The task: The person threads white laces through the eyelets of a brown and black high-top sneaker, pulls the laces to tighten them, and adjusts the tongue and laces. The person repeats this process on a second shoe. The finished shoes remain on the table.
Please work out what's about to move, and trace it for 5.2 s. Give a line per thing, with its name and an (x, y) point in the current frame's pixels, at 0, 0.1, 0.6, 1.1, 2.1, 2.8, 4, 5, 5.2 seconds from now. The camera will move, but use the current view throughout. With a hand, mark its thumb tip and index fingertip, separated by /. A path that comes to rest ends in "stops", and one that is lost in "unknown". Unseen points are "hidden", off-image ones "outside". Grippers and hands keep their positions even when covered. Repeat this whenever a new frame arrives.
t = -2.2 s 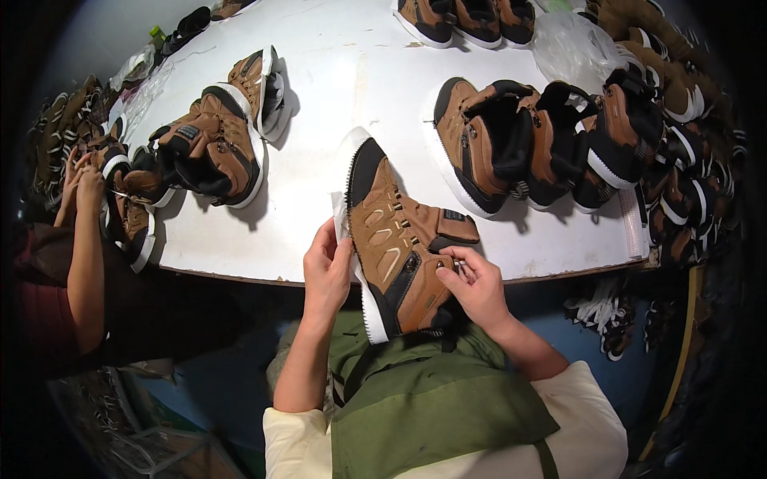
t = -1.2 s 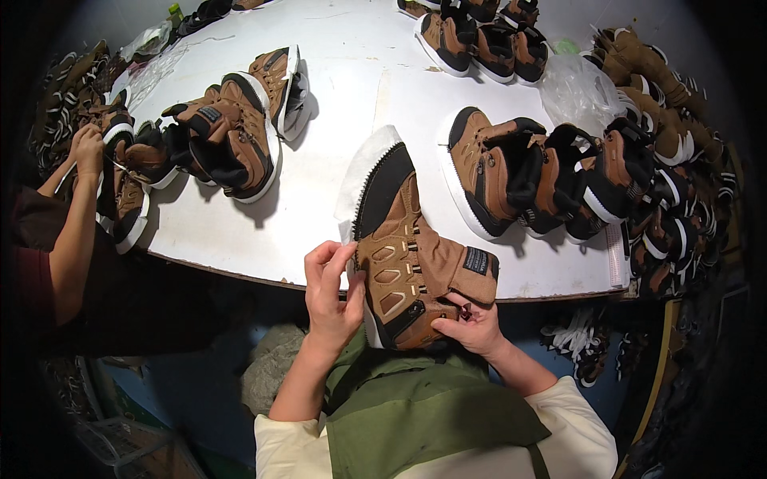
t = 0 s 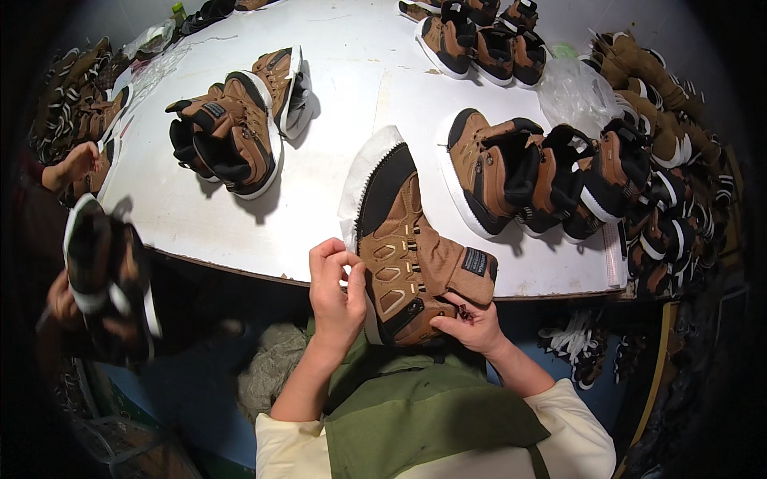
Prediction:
brown and black high-top sneaker: (404, 255) (404, 255) (403, 258) (403, 256) (405, 251) (394, 250) (391, 242) stops
small metal thread snips: (466, 315) (466, 315) (457, 331) (457, 328) (467, 306) (460, 269) (462, 267) (393, 246) (390, 249)
left hand: (361, 265)/(357, 262) (357, 259)/(353, 253) (360, 254)/(365, 245) (360, 250)/(361, 244) (316, 331)/(314, 318) (356, 264)/(362, 254) (371, 265)/(370, 244) (377, 261)/(379, 251) (377, 261)/(380, 251)
right hand: (432, 326)/(432, 292) (432, 326)/(432, 290) (423, 338)/(425, 306) (424, 339)/(426, 306) (434, 313)/(437, 283) (434, 280)/(433, 250) (439, 274)/(437, 244) (400, 251)/(399, 242) (402, 252)/(397, 240)

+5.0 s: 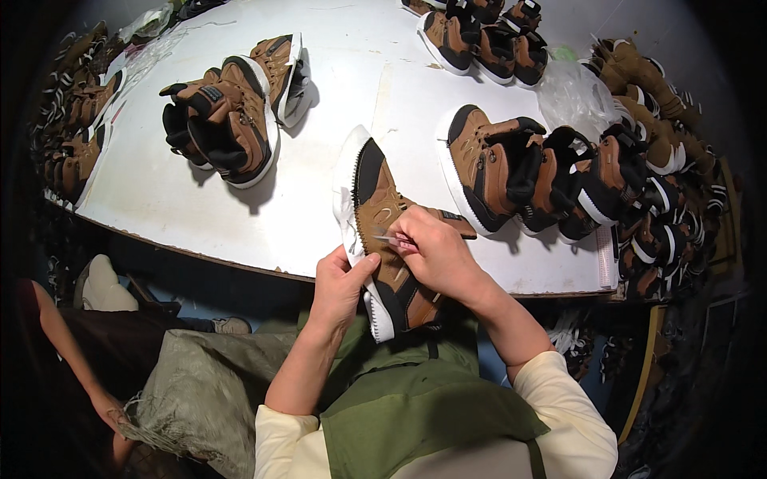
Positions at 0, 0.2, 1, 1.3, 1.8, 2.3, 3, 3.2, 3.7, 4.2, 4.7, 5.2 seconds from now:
small metal thread snips: (393, 241) (390, 243) (422, 220) (414, 215) (408, 220) (399, 231) (385, 241) (399, 235) (388, 240) (384, 241) (381, 240) (377, 240)
left hand: (376, 255)/(378, 245) (376, 255)/(379, 244) (368, 248)/(362, 235) (365, 243)/(366, 224) (371, 242)/(370, 233) (364, 237)/(362, 235) (360, 236)/(356, 235) (352, 231)/(351, 228) (359, 247)/(369, 237) stops
right hand: (400, 246)/(399, 236) (401, 247)/(398, 234) (409, 225)/(412, 219) (416, 224)/(414, 209) (417, 232)/(414, 210) (405, 245)/(409, 225) (393, 250)/(396, 242) (403, 247)/(410, 235) (398, 249)/(402, 236) (392, 248)/(395, 238) (395, 242)/(394, 246) (392, 241)/(392, 245)

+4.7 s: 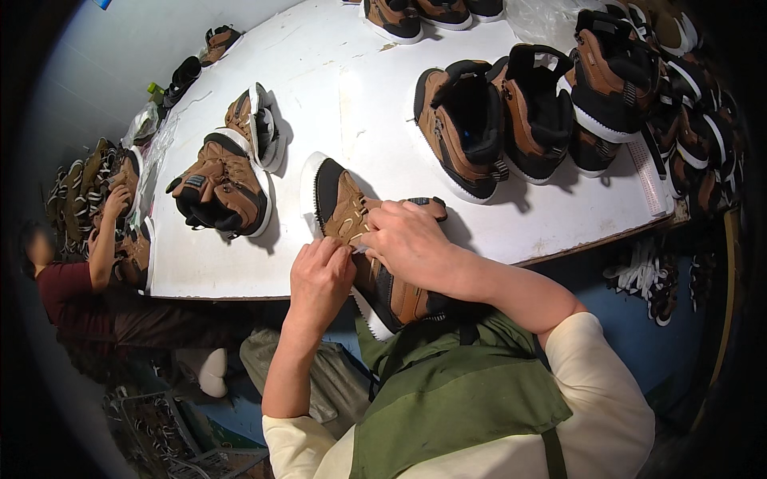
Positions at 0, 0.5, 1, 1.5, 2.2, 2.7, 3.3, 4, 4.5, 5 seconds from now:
brown and black high-top sneaker: (370, 254) (371, 253) (371, 255) (373, 249) (366, 246) (344, 232) (351, 219) (354, 216) stops
small metal thread snips: (361, 248) (360, 248) (360, 243) (453, 220) (441, 241) (406, 208) (419, 183) (444, 198) (453, 212) (458, 230)
left hand: (344, 261)/(346, 252) (343, 259)/(346, 252) (330, 259)/(329, 253) (340, 351)/(335, 346) (377, 291)/(350, 264) (346, 270)/(341, 253) (349, 257)/(345, 236) (357, 268)/(352, 245) (362, 270)/(358, 247) (369, 277)/(366, 247)
right hand: (374, 246)/(379, 249) (373, 245)/(378, 248) (372, 239)/(372, 232) (436, 222)/(438, 205) (419, 255)/(420, 243) (385, 226)/(388, 218) (401, 197)/(401, 191) (425, 210)/(422, 205) (433, 222)/(429, 212) (440, 243)/(437, 225)

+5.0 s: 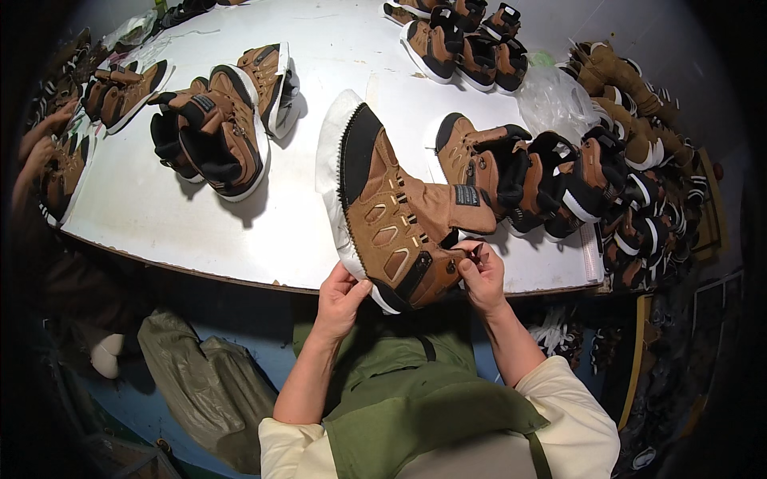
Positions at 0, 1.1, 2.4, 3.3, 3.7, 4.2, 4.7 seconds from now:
brown and black high-top sneaker: (389, 219) (394, 223) (309, 276) (315, 269) (331, 232) (367, 230) (369, 230)
small metal thread snips: (475, 254) (470, 256) (373, 269) (385, 280) (409, 227) (473, 218) (437, 225)
left hand: (368, 281)/(367, 250) (373, 254)/(371, 234) (301, 293)/(327, 266) (304, 273)/(332, 247) (304, 236)/(330, 217) (340, 229)/(343, 211) (349, 244)/(347, 224)
right hand: (459, 261)/(451, 246) (453, 263)/(448, 252) (342, 290)/(341, 243) (358, 298)/(362, 243) (382, 244)/(378, 221) (453, 210)/(437, 209) (409, 233)/(412, 224)

